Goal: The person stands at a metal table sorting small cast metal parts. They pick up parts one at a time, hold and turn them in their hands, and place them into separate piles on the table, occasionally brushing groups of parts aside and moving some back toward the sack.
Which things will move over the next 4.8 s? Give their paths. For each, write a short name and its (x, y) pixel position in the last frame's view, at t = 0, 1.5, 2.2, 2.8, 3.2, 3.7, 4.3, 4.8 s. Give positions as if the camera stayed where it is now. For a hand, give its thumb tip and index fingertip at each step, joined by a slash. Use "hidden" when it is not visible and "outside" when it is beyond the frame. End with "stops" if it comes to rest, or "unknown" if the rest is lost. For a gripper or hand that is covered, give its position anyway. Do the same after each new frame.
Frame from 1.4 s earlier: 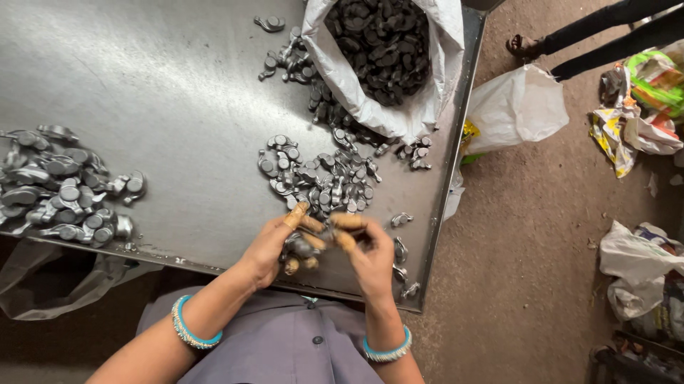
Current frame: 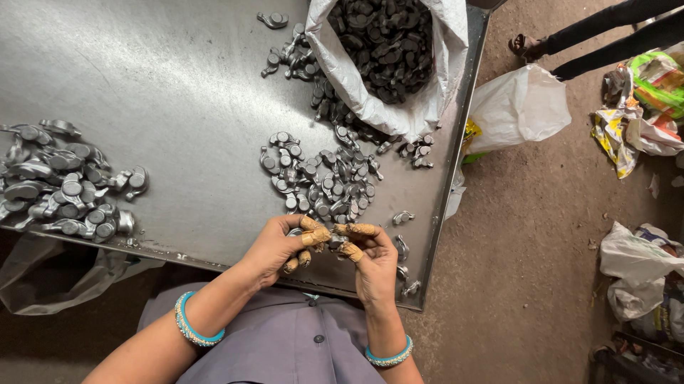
handful of cast metal parts: (296, 237) (293, 254) (215, 228) (176, 204) (291, 238) (286, 232) (241, 222) (251, 217)
cast metal rocker arm: hidden (351, 239) hidden hidden (158, 230) stops
cast metal rocker arm: hidden hidden (325, 229) (316, 244) (325, 241) (327, 240) hidden hidden
cast metal rocker arm: hidden hidden hidden hidden hidden hidden (299, 222) (298, 258)
left hand: (325, 232)/(325, 231) (313, 219)/(320, 234) (246, 231)/(239, 223) (207, 213)/(188, 196) (316, 245)/(324, 229) (315, 226)/(317, 229) (267, 200)/(275, 200) (277, 217)/(282, 205)
right hand: (348, 245)/(355, 229) (362, 241)/(352, 228) (313, 241)/(326, 221) (321, 248)/(330, 234) (335, 253)/(344, 236) (343, 244)/(344, 233) (300, 225)/(306, 197) (304, 267)/(297, 244)

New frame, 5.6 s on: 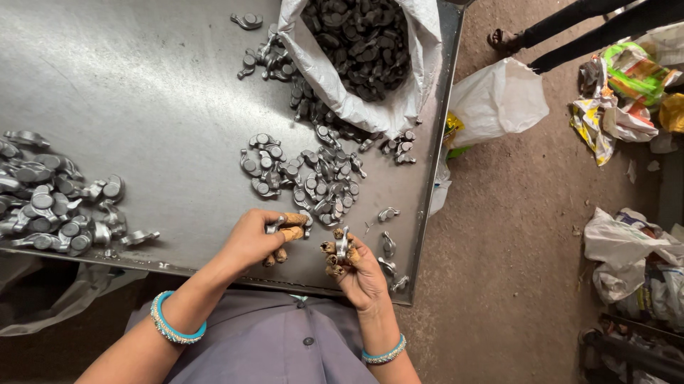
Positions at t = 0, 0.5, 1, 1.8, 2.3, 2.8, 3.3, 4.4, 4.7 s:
handful of cast metal parts: (275, 227) (259, 245) (236, 207) (269, 234) (200, 205) (187, 231) (155, 240) (207, 184) (229, 180)
cast metal rocker arm: hidden (312, 227) (304, 254) (341, 242) (245, 250) hidden hidden hidden hidden
cast metal rocker arm: hidden hidden hidden hidden (292, 227) (289, 248) (302, 246) hidden hidden
cast metal rocker arm: hidden hidden hidden hidden hidden hidden hidden (286, 213) (296, 237)
left hand: (297, 230)/(304, 221) (278, 214)/(289, 219) (267, 207)/(266, 183) (298, 232)/(306, 218) (239, 203)/(241, 191) (217, 243)/(219, 232) (176, 255)/(173, 246) (239, 184)/(237, 160) (257, 183)/(251, 158)
right hand: (353, 249)/(339, 233) (322, 237)/(311, 214) (307, 267)/(304, 239) (352, 240)/(338, 232) (266, 263)/(261, 245) (298, 256)/(293, 236) (310, 250)/(312, 233) (284, 221)/(282, 205) (319, 252)/(306, 236)

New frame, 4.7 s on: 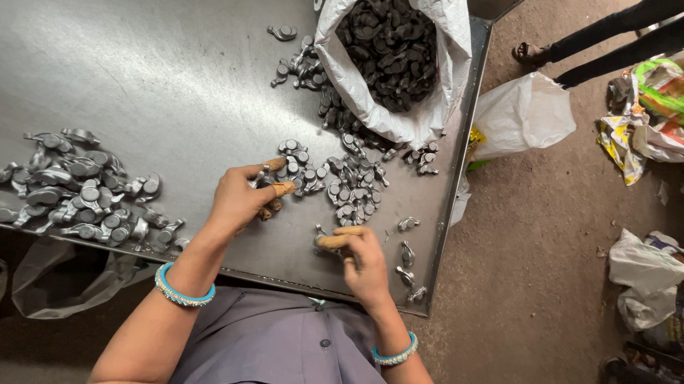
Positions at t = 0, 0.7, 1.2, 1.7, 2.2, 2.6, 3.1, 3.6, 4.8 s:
handful of cast metal parts: (264, 181) (279, 209) (292, 256) (250, 224) (283, 241) (327, 244) hidden hidden hidden
cast metal rocker arm: (323, 239) (338, 243) (309, 246) hidden hidden hidden hidden hidden hidden
cast metal rocker arm: hidden hidden hidden (302, 225) (345, 238) (346, 236) hidden hidden hidden
cast metal rocker arm: hidden hidden hidden hidden hidden hidden (361, 215) (355, 235) hidden
cast metal rocker arm: hidden hidden hidden hidden hidden hidden hidden (358, 220) (354, 244)
left hand: (289, 186)/(284, 162) (302, 218)/(295, 198) (306, 219)/(320, 234) (252, 191)/(273, 196) (297, 212)/(307, 218) (347, 216)/(352, 221) (424, 95)/(408, 68) (348, 241)/(349, 234) (330, 228)/(335, 224)
right hand: (343, 255)/(332, 239) (342, 248)/(351, 229) (332, 254)/(331, 238) (305, 235)/(312, 217) (354, 236)/(340, 228) (361, 236)/(372, 227) (361, 211)/(369, 202) (371, 237)/(367, 229) (364, 244)/(373, 231)

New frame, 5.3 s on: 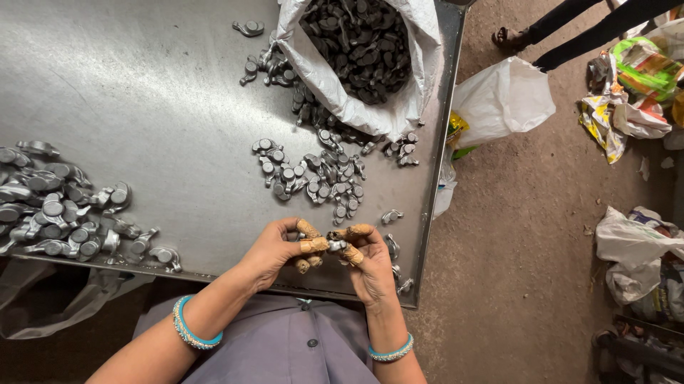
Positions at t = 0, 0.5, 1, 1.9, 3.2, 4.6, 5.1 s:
handful of cast metal parts: (295, 237) (285, 225) (251, 165) (277, 252) (275, 245) (291, 244) (343, 86)
cast metal rocker arm: hidden (343, 214) (334, 234) hidden hidden hidden hidden
cast metal rocker arm: hidden hidden hidden hidden hidden (332, 241) (279, 230)
left hand: (321, 240)/(319, 238) (316, 219)/(317, 215) (285, 182)/(271, 136) (287, 215)/(301, 231) (290, 217)/(300, 226) (304, 226)/(311, 225) (363, 24)/(364, 63)
right hand: (351, 248)/(355, 232) (335, 230)/(348, 206) (329, 251)/(339, 227) (325, 221)/(324, 199) (334, 245)/(329, 236) (345, 238)/(333, 228) (276, 234)/(277, 212)

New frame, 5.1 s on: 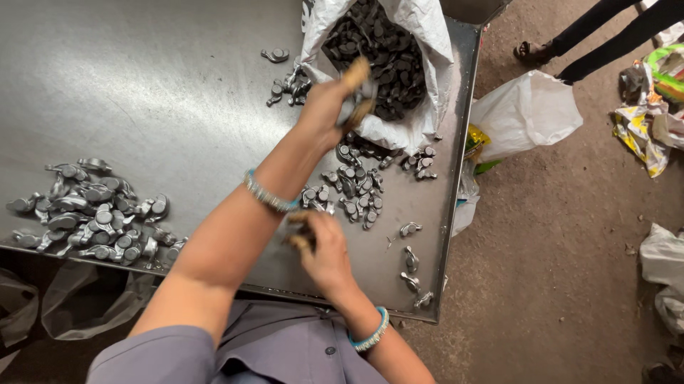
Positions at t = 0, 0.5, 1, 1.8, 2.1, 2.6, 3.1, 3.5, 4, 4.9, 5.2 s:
handful of cast metal parts: hidden hidden hidden hidden hidden (284, 220) (272, 223) (288, 223) (289, 230) (251, 247) (157, 237)
cast metal rocker arm: (298, 233) (250, 232) hidden hidden hidden hidden hidden hidden hidden hidden hidden
cast metal rocker arm: hidden (337, 211) (346, 243) hidden hidden hidden hidden hidden hidden hidden hidden
cast metal rocker arm: hidden (319, 234) (319, 234) (310, 241) (338, 245) (348, 243) hidden hidden hidden hidden hidden
cast metal rocker arm: hidden hidden hidden hidden hidden hidden hidden (324, 247) (347, 246) (291, 239) (211, 232)
left hand: (372, 48)/(374, 81) (329, 182)/(333, 164) (231, 259)/(221, 247) (294, 209)/(292, 191) (302, 209)/(297, 184) (300, 217)/(304, 209) (299, 217)/(303, 200) (299, 225)/(303, 194) (307, 233)/(310, 208) (281, 253)/(282, 244) (194, 240)/(189, 227)
right hand: (295, 239)/(296, 218) (339, 216)/(338, 201) (355, 248)/(355, 233) (321, 251)/(311, 233) (342, 248)/(344, 235) (357, 240)/(346, 231) (333, 237)/(327, 216) (330, 249)/(329, 229) (350, 251)/(353, 234) (296, 247)/(295, 234) (281, 240)/(279, 219)

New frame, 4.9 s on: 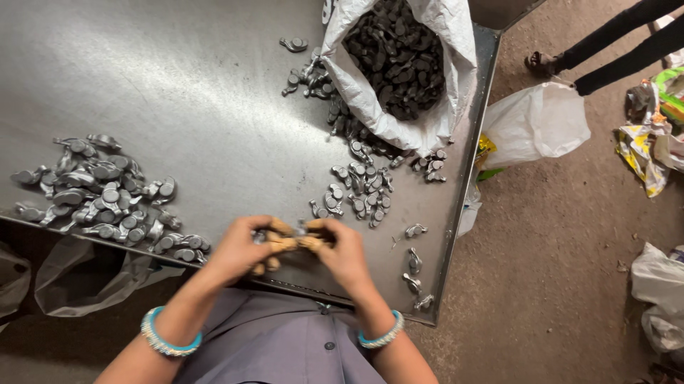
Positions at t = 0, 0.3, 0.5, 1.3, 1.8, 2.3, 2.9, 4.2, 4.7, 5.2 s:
handful of cast metal parts: (262, 237) (169, 220) (196, 217) (307, 219) (310, 244) (282, 224) (304, 239) (312, 243) (364, 165) hidden
cast metal rocker arm: (300, 231) (222, 219) stops
cast metal rocker arm: (318, 211) (316, 215) (315, 218) (364, 243) (328, 238) hidden hidden hidden hidden hidden
cast metal rocker arm: hidden hidden hidden hidden hidden (344, 228) (350, 242) hidden hidden hidden
left hand: (292, 245)/(293, 235) (207, 225)/(201, 212) (232, 224)/(232, 209) (317, 234)/(332, 199) (314, 205)/(329, 228) (291, 193)/(303, 204) (313, 208)/(327, 218) (332, 214)/(348, 219) (376, 130)/(384, 142) (395, 165)/(395, 154)
right hand: (306, 240)/(306, 227) (293, 232)/(293, 210) (312, 233)/(312, 216) (371, 246)/(364, 234) (343, 241)/(343, 220) (343, 229)/(353, 213) (359, 248)/(363, 217) (372, 228)/(371, 222) (356, 218)/(374, 194) (369, 231)/(372, 207)

